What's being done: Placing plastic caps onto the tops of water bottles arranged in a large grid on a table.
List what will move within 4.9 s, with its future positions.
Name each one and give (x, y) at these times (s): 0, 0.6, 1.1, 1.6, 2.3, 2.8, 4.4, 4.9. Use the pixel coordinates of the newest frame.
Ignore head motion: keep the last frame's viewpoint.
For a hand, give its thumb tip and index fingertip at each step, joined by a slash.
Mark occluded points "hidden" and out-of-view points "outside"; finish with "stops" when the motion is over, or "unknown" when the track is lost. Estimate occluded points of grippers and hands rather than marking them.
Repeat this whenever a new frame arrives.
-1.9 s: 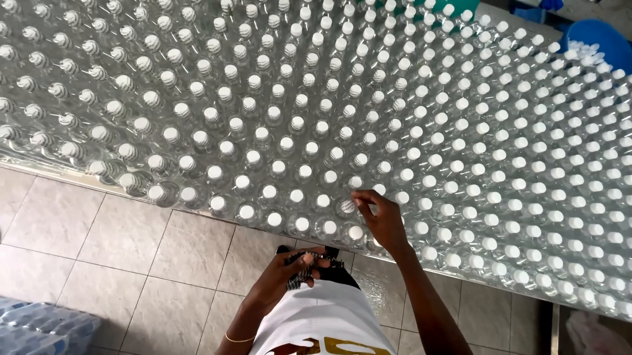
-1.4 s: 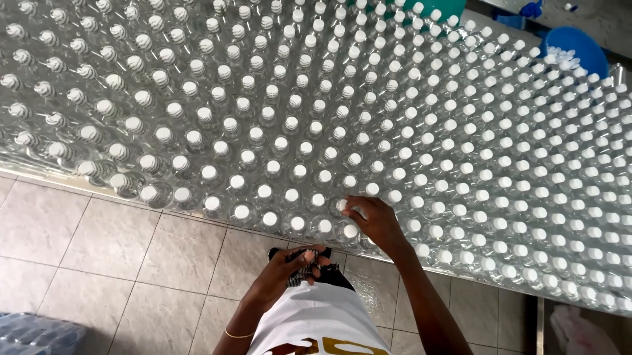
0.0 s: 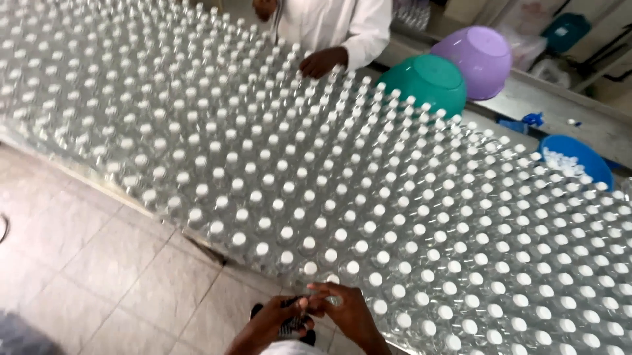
bunch of clear printed cap seals: (293, 320) (272, 321) (273, 304) (281, 295) (308, 312) (284, 303) hidden hidden
clear plastic cap seal: (307, 299) (310, 262) (310, 268) (310, 269) (310, 268) (310, 268) hidden hidden
clear plastic cap seal: hidden hidden hidden hidden (324, 295) (333, 248) (332, 253) hidden
left hand: (306, 300)/(318, 307) (278, 298)/(293, 295) (279, 284)/(293, 281) (289, 276)/(302, 275) (324, 302)/(334, 308) (296, 285)/(308, 283) unknown
right hand: (311, 302)/(309, 285) (314, 258)/(309, 250) (310, 275)/(311, 264) (310, 277)/(310, 260) (325, 301)/(326, 290) (336, 245)/(334, 240) (339, 272)/(335, 252) (334, 290)/(326, 285)

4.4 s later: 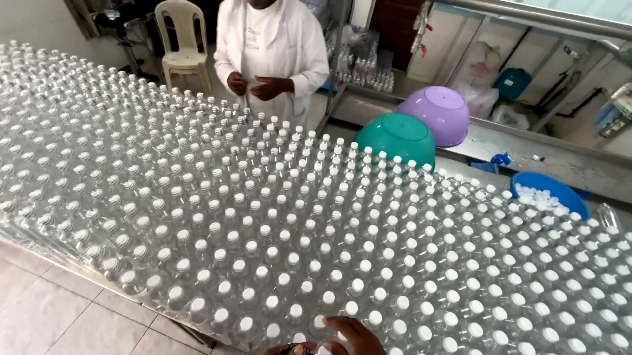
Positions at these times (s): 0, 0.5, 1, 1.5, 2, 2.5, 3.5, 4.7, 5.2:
clear plastic cap seal: hidden hidden outside outside (339, 303) (324, 297) (327, 300) hidden hidden
right hand: (329, 343)/(323, 320) outside outside outside (341, 298)/(340, 291) (331, 295)/(324, 289) (326, 307)/(326, 292) outside outside

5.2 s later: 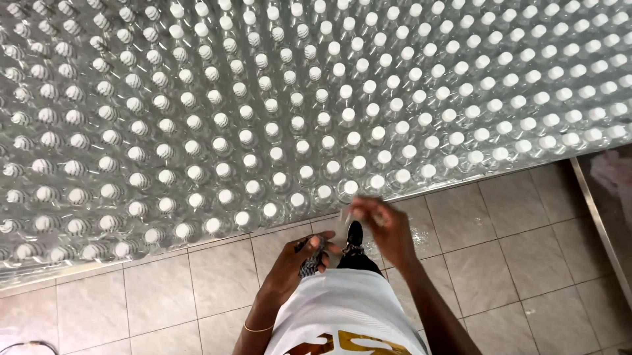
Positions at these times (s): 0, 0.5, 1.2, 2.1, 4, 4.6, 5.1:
bunch of clear printed cap seals: (311, 259) (315, 246) (327, 236) (339, 233) (359, 235) (349, 236) (350, 229)
clear plastic cap seal: (346, 217) (349, 184) (348, 187) (348, 185) hidden hidden hidden
clear plastic cap seal: hidden hidden hidden hidden (364, 212) (376, 179) (375, 178)
left hand: (319, 240)/(334, 235) (315, 226)/(331, 220) (328, 215)/(340, 208) (337, 208)/(349, 207) (360, 215)/(372, 219) (353, 215)/(361, 209) (353, 208)/(361, 202)
right hand: (357, 212)/(354, 199) (358, 181)/(347, 172) (351, 197)/(340, 177) (349, 194)/(345, 183) (375, 217)/(368, 203) (380, 173)/(373, 168) (384, 184)/(374, 177)

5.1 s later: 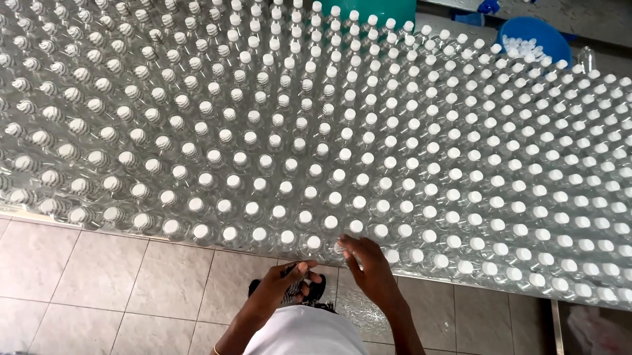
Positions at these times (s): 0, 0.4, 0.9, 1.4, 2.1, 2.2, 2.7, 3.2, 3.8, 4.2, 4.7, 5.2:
bunch of clear printed cap seals: (294, 285) (309, 285) (321, 293) (314, 279) (306, 281) (309, 281) (327, 283) (323, 270) (316, 265) (315, 262) (313, 263) (310, 264)
clear plastic cap seal: hidden hidden hidden hidden hidden hidden (341, 265) (357, 221) stops
left hand: (305, 266)/(317, 263) (316, 264)/(328, 262) (321, 266)/(334, 267) (321, 257)/(332, 258) (317, 260)/(332, 263) (322, 261)/(340, 268) (344, 268)/(355, 282) (330, 248)/(343, 245) (320, 245)/(333, 241) (318, 243)/(330, 239) (317, 244)/(329, 240) (312, 244)/(326, 240)
right hand: (345, 255)/(339, 244) (340, 257)/(340, 243) (341, 256)/(335, 238) (343, 255)/(337, 236) (346, 257)/(345, 236) (340, 270)/(344, 248) (346, 272)/(342, 257) (359, 217)/(356, 208) (361, 215)/(352, 211) (364, 214)/(355, 209) (358, 225)/(355, 222) (360, 230)/(358, 229)

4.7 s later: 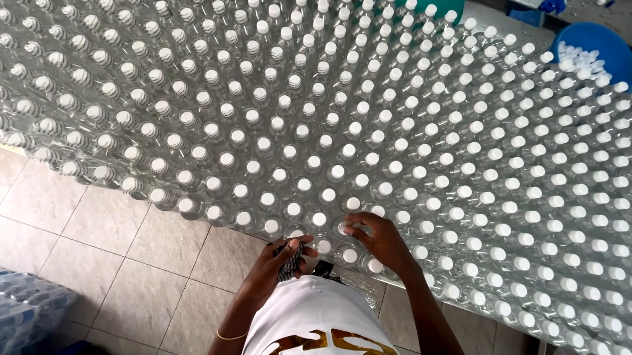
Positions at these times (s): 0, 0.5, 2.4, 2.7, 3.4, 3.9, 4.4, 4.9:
bunch of clear printed cap seals: (290, 261) (287, 261) hidden (312, 245) (309, 255) (311, 261) stops
right hand: (345, 229)/(344, 225) (349, 234)/(346, 232) (354, 235)/(345, 230) (346, 232)/(337, 215) (345, 233)/(335, 221) (344, 235)/(334, 222) (344, 236)/(333, 224) (346, 237)/(338, 217)

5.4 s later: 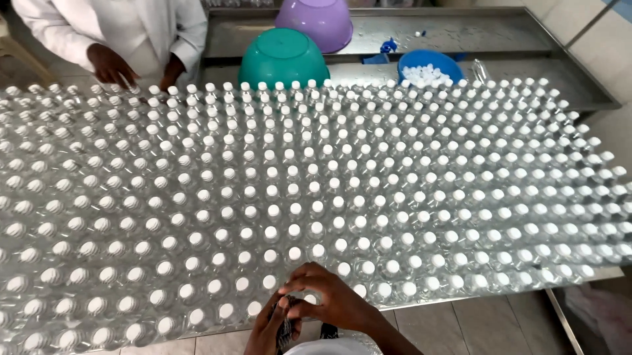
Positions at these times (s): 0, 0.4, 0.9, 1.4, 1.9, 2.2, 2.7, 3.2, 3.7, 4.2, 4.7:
bunch of clear printed cap seals: (285, 326) (286, 330) (274, 338) (236, 350) (229, 352) (231, 352) (237, 353) (236, 354) (235, 350) (242, 349) (242, 346)
clear plastic cap seal: (284, 299) (288, 301) (279, 308) (267, 277) (266, 278) (267, 277) (266, 280) (267, 281) (272, 287) (277, 281) (273, 282)
left hand: (283, 299)/(294, 287) (289, 302)/(305, 294) (275, 312)/(289, 295) (228, 328)/(243, 310) (222, 332)/(238, 310) (223, 331)/(240, 310) (229, 330)/(245, 309) (229, 330)/(247, 311) (229, 328)/(247, 308) (233, 328)/(251, 309) (240, 329)/(252, 309)
right hand: (290, 309)/(282, 291) (288, 309)/(285, 296) (281, 311)/(277, 295) (269, 268)/(264, 266) (264, 272)/(258, 269) (269, 267)/(262, 268) (275, 272)/(262, 271) (271, 273)/(263, 271) (268, 291)/(270, 286) (281, 286)/(282, 277) (280, 290)/(283, 287)

